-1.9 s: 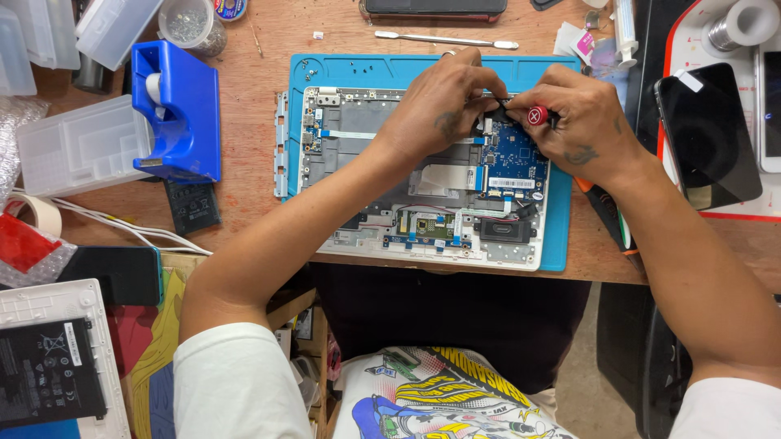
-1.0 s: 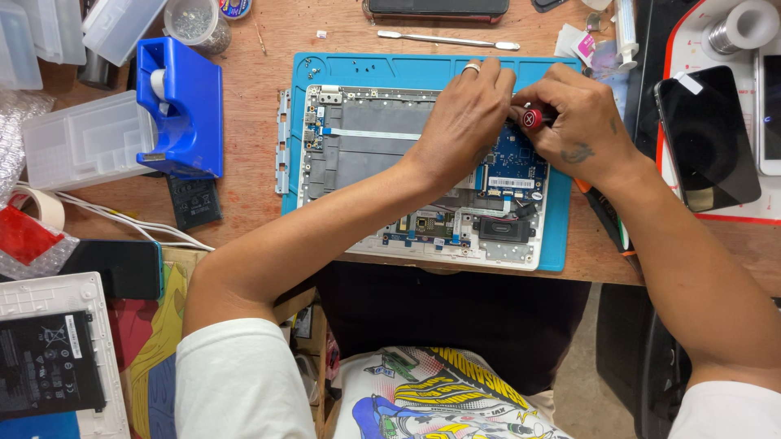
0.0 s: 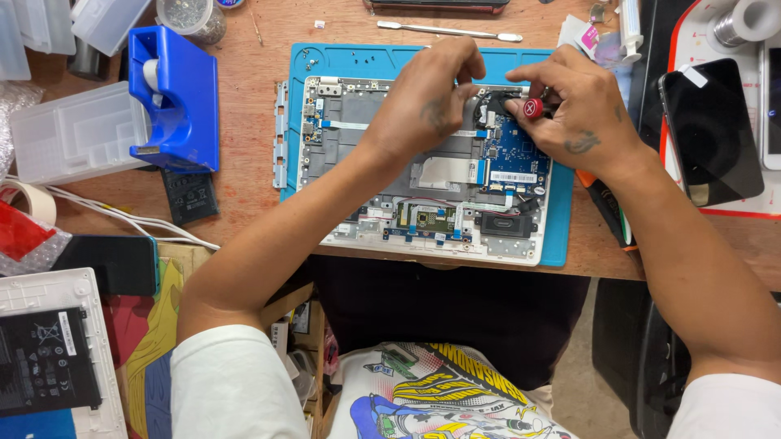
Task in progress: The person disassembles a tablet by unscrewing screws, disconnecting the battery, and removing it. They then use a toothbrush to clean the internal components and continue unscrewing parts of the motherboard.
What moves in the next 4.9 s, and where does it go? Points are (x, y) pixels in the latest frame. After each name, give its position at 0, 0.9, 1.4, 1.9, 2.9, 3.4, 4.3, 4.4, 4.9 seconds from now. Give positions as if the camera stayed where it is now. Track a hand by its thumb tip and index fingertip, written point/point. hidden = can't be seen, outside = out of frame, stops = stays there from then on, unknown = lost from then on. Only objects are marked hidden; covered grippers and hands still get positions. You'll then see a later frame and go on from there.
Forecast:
red-capped precision screwdriver: (533, 107) (514, 96) (515, 92) stops
left hand: (476, 88)/(473, 76) (495, 108)/(488, 99) (493, 103)/(480, 104) (491, 105)/(481, 96) (483, 110)/(478, 107) (485, 113)/(478, 110) (484, 115)/(478, 108) (484, 115)/(479, 107) (489, 115)/(487, 109)
right hand: (508, 108)/(512, 79) (520, 98)/(504, 95) (517, 97)/(505, 95) (519, 99)/(506, 94) (511, 96)/(497, 99) (506, 100)/(499, 101) stops

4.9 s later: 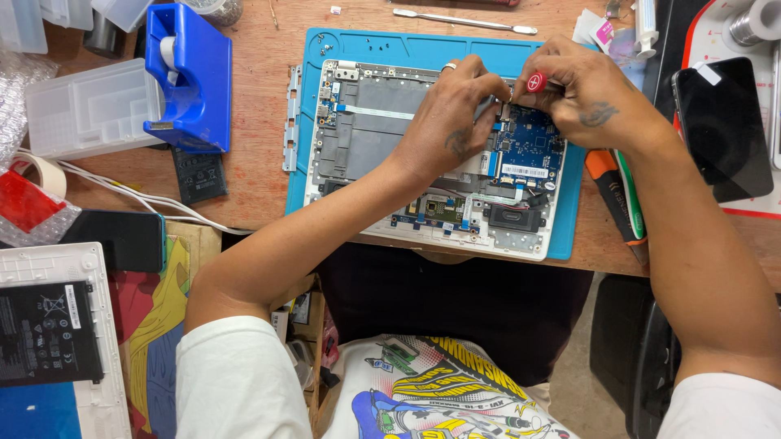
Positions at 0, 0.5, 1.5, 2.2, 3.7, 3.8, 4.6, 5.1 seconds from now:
red-capped precision screwdriver: (536, 82) (538, 80) (539, 83) (548, 87) (552, 91) (550, 91) (551, 83) (551, 80)
left hand: (505, 107)/(503, 101) (509, 97)/(497, 102) (494, 97)/(494, 93) (498, 104)/(505, 98) (482, 101)/(506, 89) (484, 111)/(505, 90) (502, 102)/(502, 98) (515, 93)/(515, 83)
right hand: (530, 96)/(520, 97) (528, 100)/(523, 89) (529, 97)/(519, 93) (556, 98)/(531, 94) (546, 98)/(536, 86) (542, 98)/(535, 85) (543, 96)/(540, 79) (531, 110)/(543, 68)

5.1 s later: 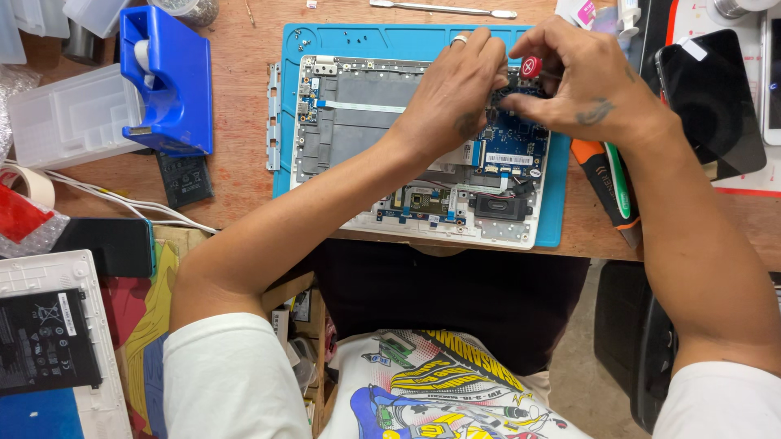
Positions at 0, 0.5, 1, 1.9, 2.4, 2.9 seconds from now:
left hand: (496, 82)/(494, 72) (469, 41)/(462, 43) (473, 87)/(467, 86) (488, 109)/(481, 104) (484, 112)/(473, 88) (478, 112)/(476, 82)
right hand: (512, 99)/(522, 55) (501, 98)/(520, 67) (509, 82)/(530, 82) stops

